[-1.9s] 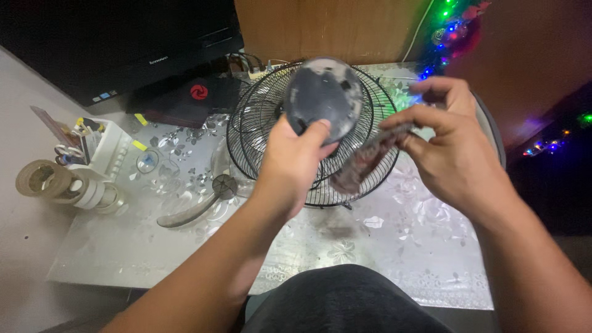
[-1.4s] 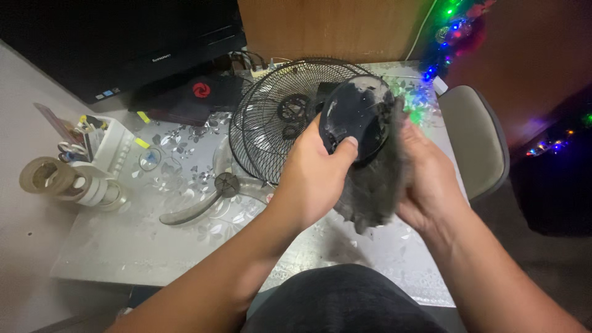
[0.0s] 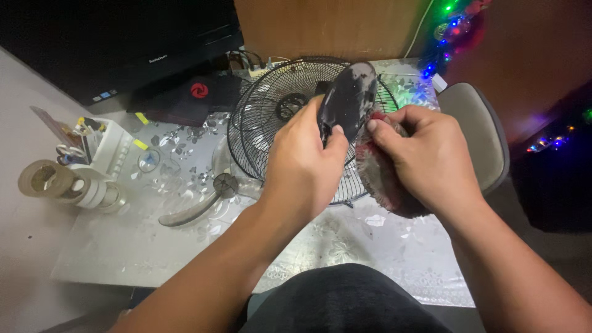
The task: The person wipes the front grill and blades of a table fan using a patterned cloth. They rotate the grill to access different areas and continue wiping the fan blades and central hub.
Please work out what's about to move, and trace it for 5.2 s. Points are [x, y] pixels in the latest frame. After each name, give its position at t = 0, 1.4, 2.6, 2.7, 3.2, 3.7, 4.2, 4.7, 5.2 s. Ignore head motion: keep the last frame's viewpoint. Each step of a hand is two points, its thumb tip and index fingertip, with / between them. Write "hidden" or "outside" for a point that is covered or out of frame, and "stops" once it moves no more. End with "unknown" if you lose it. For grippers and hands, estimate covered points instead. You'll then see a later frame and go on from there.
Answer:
round black fan hub cover: [349, 105] [349, 115] [348, 128] [346, 124] [363, 109] [361, 106] [362, 108] [330, 100] [343, 107]
dusty red patterned cloth: [384, 176] [379, 179] [386, 173] [382, 173] [383, 178] [381, 184] [383, 176] [402, 172] [377, 187]
left hand: [337, 130]/[337, 103] [339, 141]/[340, 110] [339, 147]/[341, 121] [336, 148]/[338, 123] [347, 146]/[353, 102] [347, 139]/[355, 97] [347, 141]/[358, 99] [322, 112]/[314, 81] [340, 110]/[340, 82]
right hand: [378, 125]/[383, 131] [368, 135]/[373, 144] [376, 126]/[383, 135] [374, 129]/[383, 134] [371, 121]/[373, 141] [362, 135]/[371, 154] [367, 123]/[373, 139] [386, 114]/[386, 121] [368, 136]/[377, 142]

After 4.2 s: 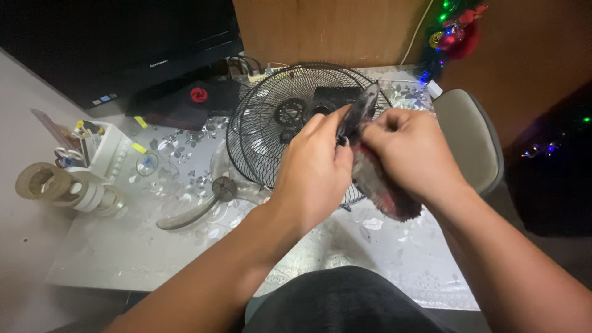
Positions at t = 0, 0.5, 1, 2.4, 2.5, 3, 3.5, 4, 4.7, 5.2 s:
round black fan hub cover: [358, 113] [326, 105] [339, 112] [342, 133] [342, 133] [344, 133] [344, 131] [323, 116] [333, 128] [339, 128]
dusty red patterned cloth: [379, 179] [397, 175] [374, 190] [371, 171] [371, 188] [370, 186] [370, 164] [357, 199] [364, 189] [380, 186]
left hand: [344, 145]/[353, 104] [319, 117]/[311, 87] [337, 115]/[336, 88] [337, 141]/[340, 108] [336, 142]/[340, 109] [336, 144]/[341, 111] [339, 142]/[343, 113] [316, 118]/[315, 93] [324, 141]/[329, 111] [329, 140]/[334, 107]
right hand: [363, 128]/[369, 143] [381, 119]/[381, 125] [364, 140]/[373, 146] [364, 133]/[376, 131] [356, 145]/[369, 147] [356, 142]/[367, 145] [367, 118]/[380, 115] [345, 152]/[346, 159] [349, 148]/[349, 142] [356, 141]/[360, 146]

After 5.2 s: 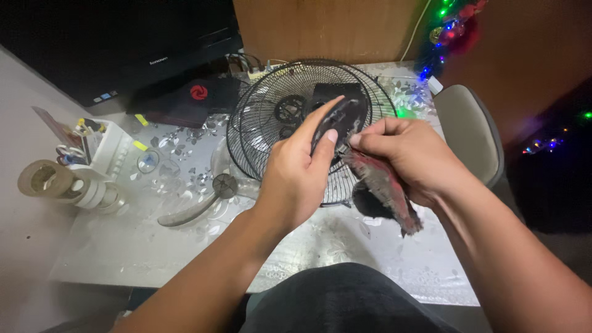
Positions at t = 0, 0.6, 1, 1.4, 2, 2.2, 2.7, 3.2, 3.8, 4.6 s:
round black fan hub cover: [339, 127] [339, 132] [344, 128] [346, 129] [336, 123] [335, 124] [350, 127] [353, 126] [322, 129] [343, 133]
dusty red patterned cloth: [381, 185] [378, 190] [365, 186] [364, 187] [369, 180] [370, 182] [365, 190] [367, 188] [388, 167] [372, 182]
left hand: [330, 139]/[335, 105] [330, 138]/[334, 106] [336, 141]/[341, 105] [337, 144]/[340, 109] [328, 126]/[329, 95] [326, 129]/[329, 97] [343, 142]/[345, 102] [341, 147]/[347, 108] [322, 136]/[314, 111] [344, 140]/[349, 99]
right hand: [357, 139]/[361, 144] [366, 144]/[372, 144] [359, 131]/[367, 134] [353, 137]/[363, 134] [375, 125]/[376, 127] [366, 129]/[371, 131] [360, 136]/[370, 137] [361, 133]/[369, 135] [392, 111]/[393, 110] [361, 129]/[365, 134]

